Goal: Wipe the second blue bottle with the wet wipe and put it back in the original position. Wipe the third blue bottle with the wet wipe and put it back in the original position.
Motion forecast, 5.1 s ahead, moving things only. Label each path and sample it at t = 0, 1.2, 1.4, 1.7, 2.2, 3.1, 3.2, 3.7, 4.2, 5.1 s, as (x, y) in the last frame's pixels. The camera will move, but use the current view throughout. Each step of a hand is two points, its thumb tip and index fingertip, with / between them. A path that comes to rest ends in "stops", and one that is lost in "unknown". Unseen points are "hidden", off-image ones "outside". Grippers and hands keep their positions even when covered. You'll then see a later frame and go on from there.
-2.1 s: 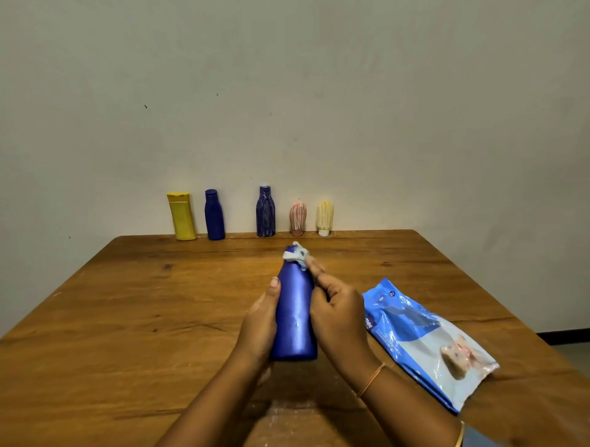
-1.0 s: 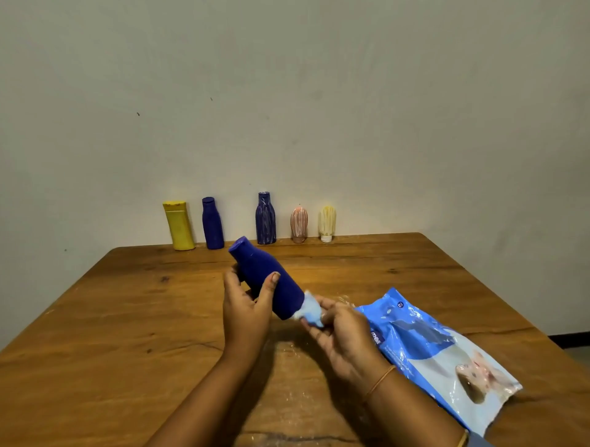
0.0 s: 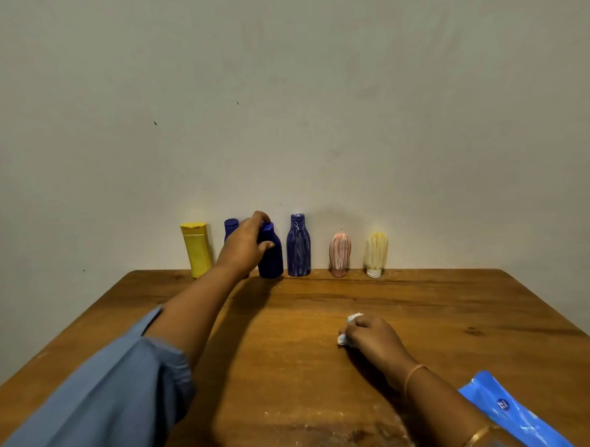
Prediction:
dark blue plastic bottle: (298, 246) (298, 246) (298, 246) (292, 255) (265, 348) outside outside outside outside outside
crumpled pale blue wet wipe: (348, 330) (358, 333) (358, 332) (359, 331) (349, 367) outside outside outside outside (332, 425)
left hand: (271, 240)/(268, 221) (287, 225)/(297, 196) (291, 227)/(302, 201) (285, 240)/(291, 222) (231, 358)/(224, 330) outside outside outside outside outside
right hand: (346, 331)/(338, 341) (355, 322)/(350, 337) (356, 322)/(352, 337) (357, 327)/(350, 341) (353, 363)/(337, 344) (303, 435)/(294, 388) outside/(279, 390) outside/(296, 427) outside/(283, 411) outside/(330, 384)

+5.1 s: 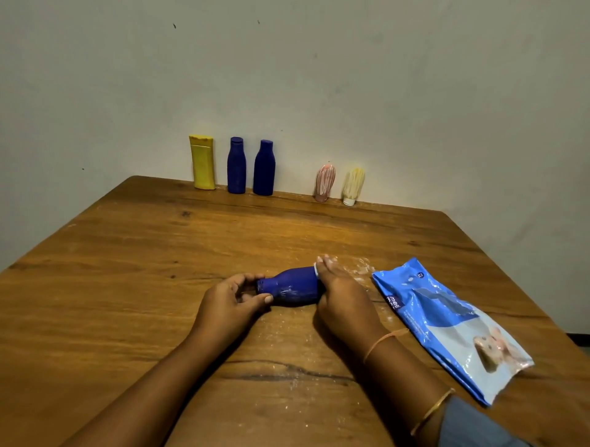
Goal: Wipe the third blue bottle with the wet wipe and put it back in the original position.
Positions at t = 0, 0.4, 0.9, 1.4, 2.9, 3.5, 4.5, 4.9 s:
dark blue plastic bottle: (300, 286) (303, 284) (300, 284) (301, 282) (310, 285) (311, 277) (303, 282) (301, 283)
crumpled pale blue wet wipe: (317, 270) (257, 286) (299, 273) (328, 270) (281, 276) (281, 271) (324, 260) (311, 264)
left hand: (268, 300)/(267, 278) (257, 299)/(269, 284) (268, 301)/(268, 276) (271, 300)/(268, 280) (270, 303)/(279, 282) (273, 294)/(275, 284) (274, 295)/(275, 272) (276, 306)/(275, 282)
right hand: (325, 286)/(317, 248) (265, 313)/(258, 263) (301, 299)/(300, 251) (330, 291)/(332, 250) (276, 306)/(271, 260) (280, 309)/(274, 265) (321, 286)/(317, 244) (313, 296)/(305, 252)

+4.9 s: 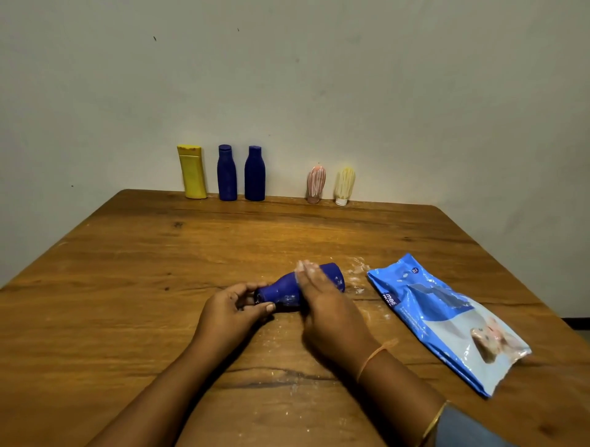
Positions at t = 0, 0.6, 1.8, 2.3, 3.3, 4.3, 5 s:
crumpled pale blue wet wipe: (304, 266) (305, 272) (291, 282) (284, 280) (301, 265) (320, 262) (324, 264)
left hand: (272, 311)/(270, 288) (272, 312)/(271, 290) (274, 315)/(278, 286) (275, 313)/(275, 293) (275, 301)/(269, 297) (272, 306)/(271, 282) (271, 297)/(269, 282)
right hand: (309, 299)/(298, 256) (309, 300)/(300, 254) (299, 305)/(287, 265) (287, 308)/(279, 262) (302, 292)/(293, 249) (324, 290)/(315, 249) (323, 292)/(320, 249)

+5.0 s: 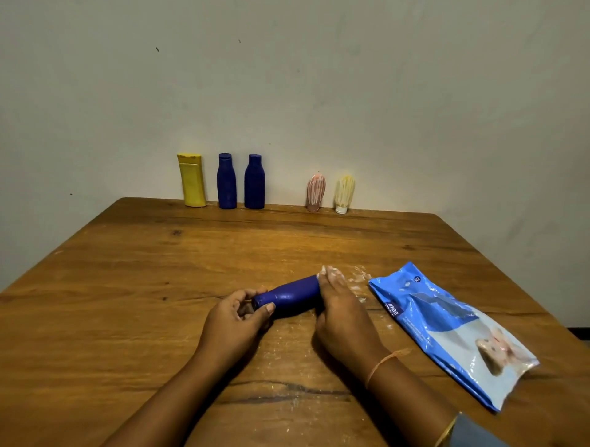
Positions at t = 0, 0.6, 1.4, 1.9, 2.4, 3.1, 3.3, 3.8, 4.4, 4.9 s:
dark blue plastic bottle: (295, 296) (290, 300) (298, 292) (286, 291) (303, 297) (306, 298) (308, 297) (297, 347) (319, 352) (368, 322)
crumpled pale blue wet wipe: (325, 273) (317, 271) (280, 289) (299, 271) (302, 277) (286, 289) (289, 281) (293, 262) (333, 261) (377, 261)
left hand: (271, 307)/(270, 291) (258, 287)/(269, 300) (261, 296)/(266, 292) (253, 282)/(263, 298) (277, 311)/(276, 301) (271, 300)/(266, 304) (274, 301)/(271, 299) (270, 264)/(295, 262) (313, 261)/(316, 235) (405, 385)/(367, 312)
right hand: (325, 301)/(321, 257) (316, 299)/(311, 254) (275, 327)/(268, 276) (293, 305)/(291, 258) (297, 306)/(291, 261) (283, 332)/(273, 283) (295, 307)/(287, 260) (288, 281)/(289, 239) (319, 273)/(326, 241) (360, 270)/(369, 249)

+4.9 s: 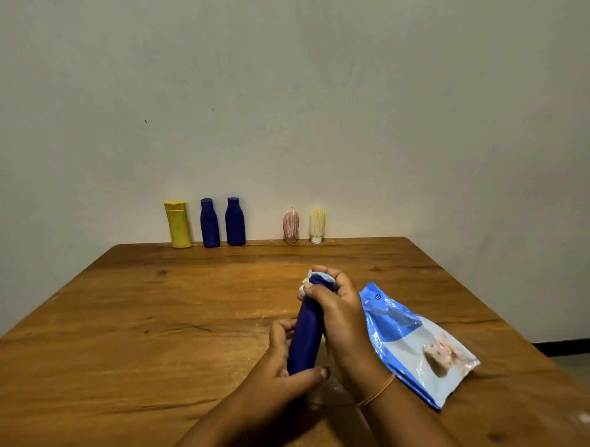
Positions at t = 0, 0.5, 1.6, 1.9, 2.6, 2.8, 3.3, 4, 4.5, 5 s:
dark blue plastic bottle: (308, 332) (322, 323) (309, 322) (302, 325) (269, 314) (256, 312) (252, 302) (259, 307) stops
crumpled pale blue wet wipe: (315, 279) (351, 282) (326, 271) (313, 277) (313, 291) (316, 303) (240, 322) (255, 317) stops
left hand: (332, 380)/(312, 324) (335, 349)/(316, 284) (332, 351)/(313, 300) (320, 346)/(290, 289) (298, 313)/(266, 297) (257, 296)/(260, 303) (244, 295)/(268, 297) (261, 300)/(276, 305) (266, 307)/(276, 311) (260, 308)/(270, 318)
right hand: (302, 288)/(307, 270) (335, 276)/(344, 267) (326, 283)/(318, 267) (311, 275)/(304, 268) (320, 279)/(310, 271) (320, 295)/(312, 282) (247, 362)/(236, 317) (253, 349)/(239, 328) (254, 344)/(241, 324) (253, 353)/(239, 335)

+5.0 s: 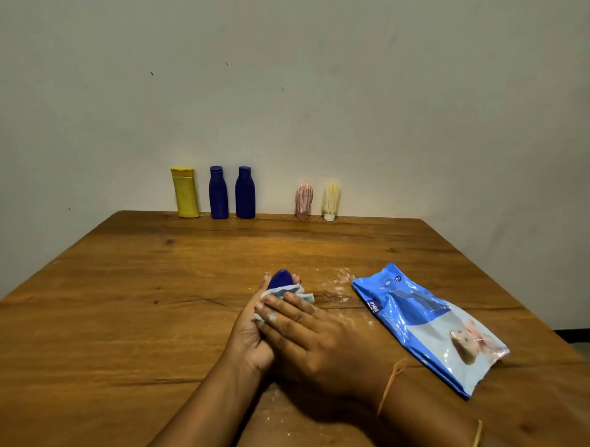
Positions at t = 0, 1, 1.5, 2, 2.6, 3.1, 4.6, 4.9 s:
dark blue plastic bottle: (281, 283) (290, 283) (295, 294) (261, 281) (273, 290) (288, 285) (300, 293) (301, 307)
crumpled pale blue wet wipe: (281, 296) (296, 271) (294, 259) (269, 301) (288, 307) (321, 288) (346, 264) (332, 249)
left hand: (279, 284)/(293, 296) (297, 276)/(313, 267) (291, 287)/(300, 268) (246, 261)/(264, 268) (261, 271)/(270, 267) (273, 273)/(270, 254) (302, 287)/(283, 254) (322, 292)/(305, 259)
right hand: (278, 332)/(260, 311) (297, 291)/(289, 257) (298, 271)/(289, 236) (277, 307)/(270, 270) (301, 319)/(281, 281) (305, 285)/(301, 284) (359, 243)/(348, 250) (349, 226)/(328, 216)

